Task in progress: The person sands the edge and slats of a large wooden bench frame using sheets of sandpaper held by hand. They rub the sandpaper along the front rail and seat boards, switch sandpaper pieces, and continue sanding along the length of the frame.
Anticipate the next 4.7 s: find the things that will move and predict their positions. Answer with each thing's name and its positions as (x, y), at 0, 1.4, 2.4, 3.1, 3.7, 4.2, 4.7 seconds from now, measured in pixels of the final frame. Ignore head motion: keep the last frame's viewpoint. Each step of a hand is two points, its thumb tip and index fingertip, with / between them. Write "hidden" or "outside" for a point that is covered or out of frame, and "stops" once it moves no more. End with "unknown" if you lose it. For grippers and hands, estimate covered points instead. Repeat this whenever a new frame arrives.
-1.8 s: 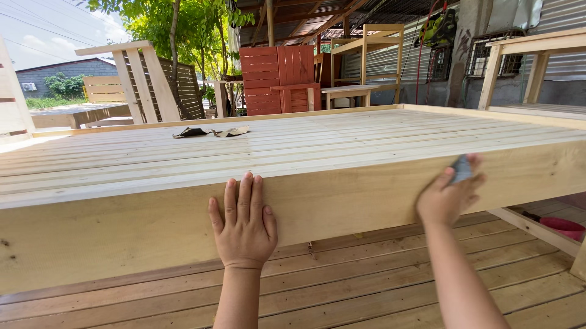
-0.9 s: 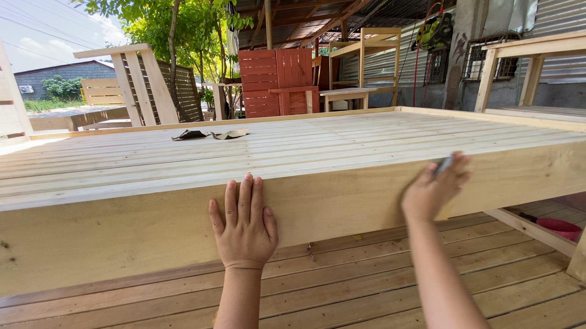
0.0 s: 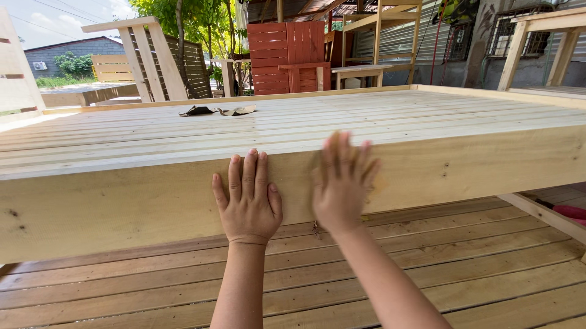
tan and gray sandpaper sheet: (348, 169) (393, 175) (353, 195) (453, 190) (440, 188) (398, 202) (455, 188)
left hand: (269, 184)/(260, 154) (268, 179)/(260, 149) (265, 183)/(255, 154) (260, 185)/(248, 155) stops
right hand: (319, 167)/(335, 138) (377, 168)/(410, 147) (337, 198)/(351, 170) (442, 186)/(465, 192) (435, 180)/(473, 187) (395, 189)/(425, 195) (451, 179)/(488, 186)

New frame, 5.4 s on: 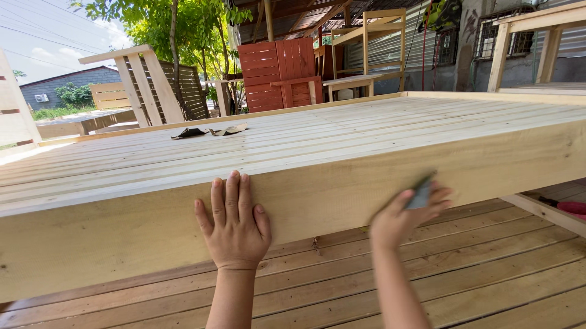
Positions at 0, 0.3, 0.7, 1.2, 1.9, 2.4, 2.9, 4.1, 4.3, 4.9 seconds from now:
tan and gray sandpaper sheet: (420, 194) (423, 200) (358, 209) (468, 196) (408, 190) (504, 179) (459, 187) (316, 195) (408, 166) (275, 200)
left hand: (254, 204)/(242, 175) (255, 205)/(242, 175) (256, 204)/(243, 175) (257, 205)/(244, 175) (254, 206)/(242, 177) (255, 207)/(241, 178) (254, 207)/(241, 180) (258, 206)/(244, 175) (257, 203)/(238, 172) (217, 200)/(202, 173)
right hand: (407, 191)/(445, 183) (411, 198)/(440, 197) (346, 214)/(382, 197) (458, 190)/(482, 207) (398, 187)/(435, 181) (495, 166)/(515, 170) (452, 175)/(483, 186) (287, 195)/(303, 163) (394, 159)/(420, 134) (243, 205)/(242, 172)

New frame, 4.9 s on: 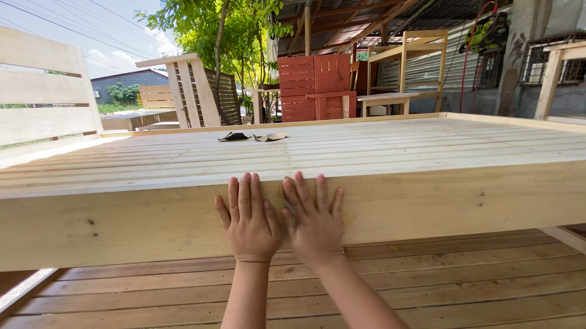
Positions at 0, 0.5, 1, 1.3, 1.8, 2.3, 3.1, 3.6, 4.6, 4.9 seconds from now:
tan and gray sandpaper sheet: (317, 208) (381, 190) (514, 210) (317, 222) (462, 222) (437, 231) (368, 232) (359, 229) (390, 233) (434, 226)
left hand: (264, 202)/(252, 176) (263, 200)/(248, 174) (260, 201)/(244, 174) (257, 201)/(244, 173) (258, 198)/(241, 170) (255, 198)/(237, 171) (252, 199)/(233, 171) stops
right hand: (286, 210)/(288, 179) (355, 173)/(379, 147) (496, 195)/(524, 185) (294, 221)/(295, 196) (449, 217)/(477, 194) (405, 243)/(421, 214) (392, 228)/(381, 213) (336, 234)/(301, 227) (379, 228)/(371, 222) (405, 228)/(437, 209)

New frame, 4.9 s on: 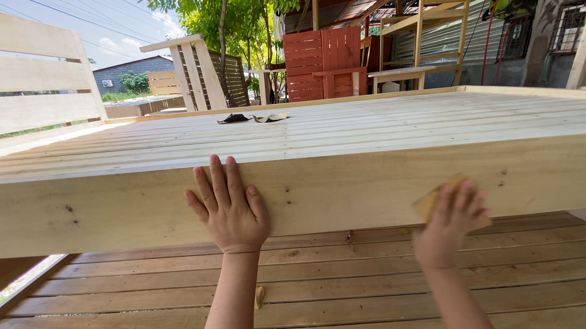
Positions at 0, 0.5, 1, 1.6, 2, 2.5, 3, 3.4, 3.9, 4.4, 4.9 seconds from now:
tan and gray sandpaper sheet: (451, 205) (445, 212) (328, 222) (455, 203) (355, 217) (378, 212) (506, 210) (318, 225) (498, 197) (403, 205) (353, 215)
right hand: (419, 208)/(454, 187) (430, 199)/(426, 191) (300, 226)/(287, 202) (431, 207)/(448, 178) (352, 215)/(323, 208) (361, 216)/(357, 187) (468, 205)/(501, 174) (294, 230)/(273, 208) (459, 217)/(508, 177) (392, 205)/(381, 189) (340, 216)/(333, 187)

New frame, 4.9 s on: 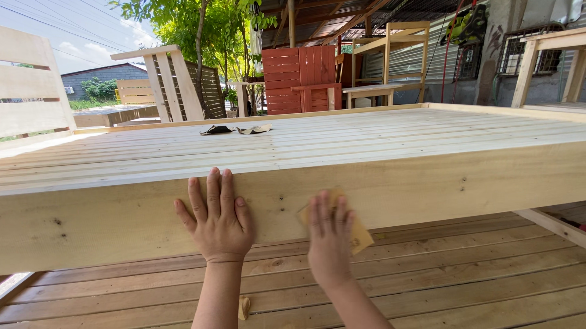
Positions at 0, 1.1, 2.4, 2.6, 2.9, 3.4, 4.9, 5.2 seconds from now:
tan and gray sandpaper sheet: (336, 224) (379, 169) (306, 178) (406, 178) (350, 166) (342, 217) (320, 179) (323, 182)
right hand: (323, 225)/(318, 198) (365, 176)/(385, 147) (287, 194)/(281, 168) (385, 194)/(387, 165) (319, 184)/(312, 158) (301, 219)/(304, 186) (293, 190)/(298, 159) (293, 193)/(296, 161)

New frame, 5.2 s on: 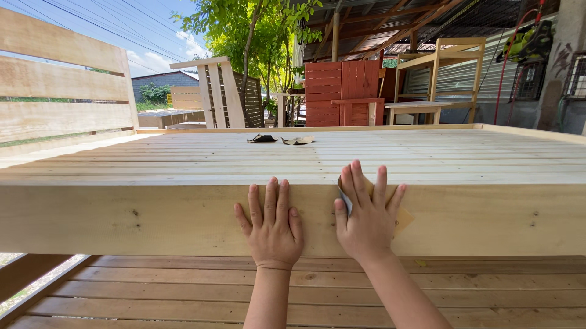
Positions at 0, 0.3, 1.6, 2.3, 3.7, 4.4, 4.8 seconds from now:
tan and gray sandpaper sheet: (372, 203) (387, 242) (452, 185) (409, 188) (415, 189) (377, 191) (303, 199)
left hand: (291, 208)/(282, 181) (291, 209)/(282, 180) (286, 211)/(276, 184) (288, 210)/(279, 182) (272, 204)/(259, 176) (236, 202)/(229, 176) (241, 203)/(233, 178)
right hand: (339, 210)/(346, 179) (346, 226)/(352, 194) (435, 186)/(450, 156) (398, 195)/(391, 164) (382, 201)/(372, 174) (348, 211)/(331, 179) (282, 218)/(259, 181)

